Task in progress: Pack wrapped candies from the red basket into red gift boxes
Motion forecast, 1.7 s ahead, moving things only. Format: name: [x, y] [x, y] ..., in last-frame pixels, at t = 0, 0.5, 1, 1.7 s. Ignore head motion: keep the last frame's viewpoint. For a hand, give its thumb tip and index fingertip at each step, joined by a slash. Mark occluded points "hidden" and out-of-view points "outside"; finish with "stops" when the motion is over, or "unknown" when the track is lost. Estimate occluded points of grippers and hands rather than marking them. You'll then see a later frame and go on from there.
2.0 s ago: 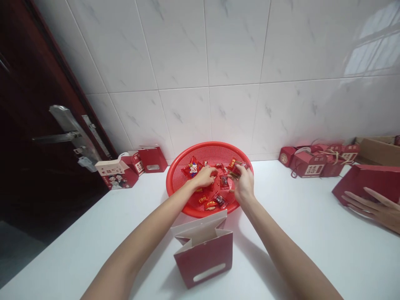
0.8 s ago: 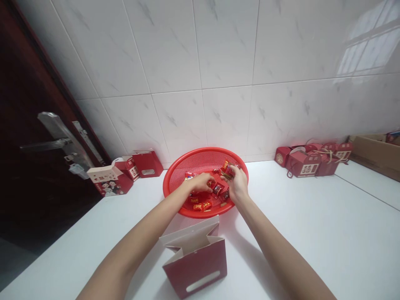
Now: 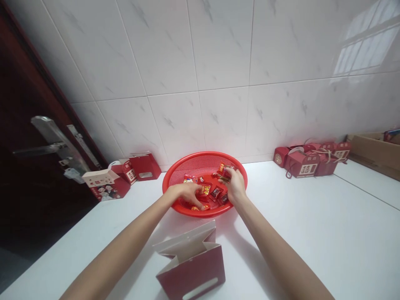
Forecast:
left hand: [201, 209]/[198, 199] [198, 203]/[197, 199] [201, 191]/[204, 193] [192, 201]/[195, 198]

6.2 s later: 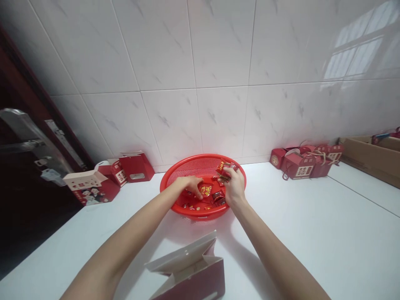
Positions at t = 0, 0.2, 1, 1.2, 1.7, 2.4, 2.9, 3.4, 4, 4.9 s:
handful of red wrapped candies: [225, 171] [225, 168] [230, 169] [228, 169] [225, 170] [221, 169] [215, 174] [208, 175] [205, 180] [204, 180]
dark red wrapped candy: hidden hidden [213, 194] [211, 189] [213, 187] [208, 164] [204, 172] [202, 177] [201, 182] [201, 181]
right hand: [224, 167]/[227, 166] [223, 168]/[226, 166] [227, 168]/[231, 168] [227, 168]/[230, 168] [227, 167]/[231, 168] [222, 167]/[226, 169] [212, 168]/[213, 168] [204, 180]/[206, 172] [207, 175]/[203, 169] [204, 172]/[200, 173]

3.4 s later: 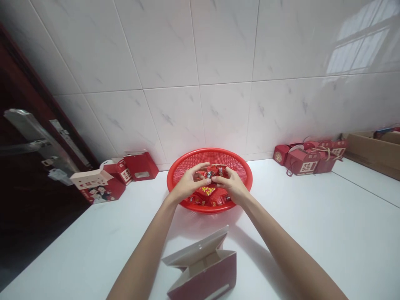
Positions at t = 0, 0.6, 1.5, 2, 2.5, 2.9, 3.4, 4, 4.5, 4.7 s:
handful of red wrapped candies: [214, 172] [211, 178] [210, 177] [212, 177] [223, 170] [223, 174] [224, 174] [225, 174] [227, 171] [228, 171]
left hand: [212, 180]/[211, 165] [212, 185]/[214, 167] [212, 184]/[211, 167] [214, 188]/[212, 167] [202, 211]/[203, 207] [204, 216]/[207, 203] [212, 205]/[219, 197] [209, 214]/[221, 202] [223, 209]/[226, 212] [221, 210]/[223, 207]
right hand: [211, 177]/[211, 169] [213, 172]/[209, 167] [211, 170]/[206, 171] [208, 178]/[209, 174] [217, 167]/[221, 166] [216, 171]/[220, 171] [216, 171]/[220, 170] [217, 171]/[221, 171] [220, 168]/[223, 168] [222, 166]/[225, 167]

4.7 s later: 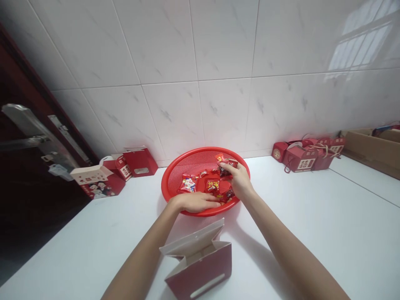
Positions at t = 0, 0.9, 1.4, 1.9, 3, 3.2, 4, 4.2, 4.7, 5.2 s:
red gift box with window: [199, 262] [199, 262] [199, 262] [199, 262] [199, 262] [199, 262] [200, 251] [203, 245] [206, 233] [210, 232]
handful of red wrapped candies: [226, 167] [227, 165] [225, 166] [223, 166] [224, 167] [224, 166] [224, 167] [223, 166] [229, 165] [209, 188]
left hand: [219, 205]/[221, 202] [214, 189]/[218, 191] [188, 186]/[196, 175] unknown
right hand: [220, 162]/[223, 163] [220, 164]/[224, 163] [217, 165]/[221, 163] [217, 165]/[220, 163] [215, 166]/[220, 164] [216, 165]/[220, 164] [215, 166]/[220, 162] [217, 166]/[220, 163] [221, 160]/[224, 160] [203, 198]/[204, 183]

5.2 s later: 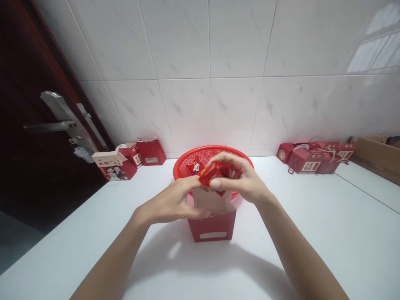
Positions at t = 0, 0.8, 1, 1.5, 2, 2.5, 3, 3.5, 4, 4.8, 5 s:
red gift box with window: [212, 217] [214, 220] [215, 221] [215, 217] [216, 213] [218, 236] [221, 230] [223, 231] [221, 222] [196, 193] [196, 195]
handful of red wrapped candies: [216, 174] [216, 194] [215, 193] [216, 191] [215, 222] [214, 271] [218, 264] [221, 258] [224, 253] [211, 233] [202, 239]
left hand: [210, 212]/[214, 196] [213, 211]/[211, 200] [214, 211]/[211, 200] [213, 207]/[211, 199] [211, 189]/[221, 187] [207, 194]/[215, 196] [208, 200]/[217, 198] [209, 202]/[222, 197] [209, 193]/[215, 194] [161, 171]/[166, 165] [169, 168]/[174, 164]
right hand: [210, 181]/[212, 170] [208, 208]/[203, 202] [208, 205]/[209, 204] [208, 199]/[208, 204] [215, 182]/[213, 188] [214, 194]/[215, 195] [213, 204]/[216, 208] [212, 209]/[215, 213] [225, 191]/[226, 181] [219, 247]/[217, 197] [219, 245]/[216, 200]

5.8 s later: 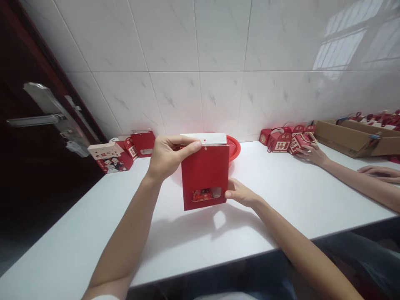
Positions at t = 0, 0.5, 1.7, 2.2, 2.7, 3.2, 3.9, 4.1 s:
red gift box with window: [205, 172] [203, 165] [205, 175] [218, 185] [220, 181] [226, 184] stops
handful of red wrapped candies: [203, 194] [205, 183] [206, 192] [218, 202] [221, 196] [227, 198] [230, 196] [230, 196]
left hand: [202, 143]/[202, 144] [195, 138]/[196, 137] [204, 145]/[198, 129] [217, 156]/[215, 146] [216, 164]/[216, 151] [218, 166]/[218, 156] stops
right hand: [224, 194]/[205, 179] [222, 201]/[206, 184] [222, 188]/[209, 174] [231, 168]/[227, 162] [229, 165]/[225, 161] [235, 166]/[232, 163] stops

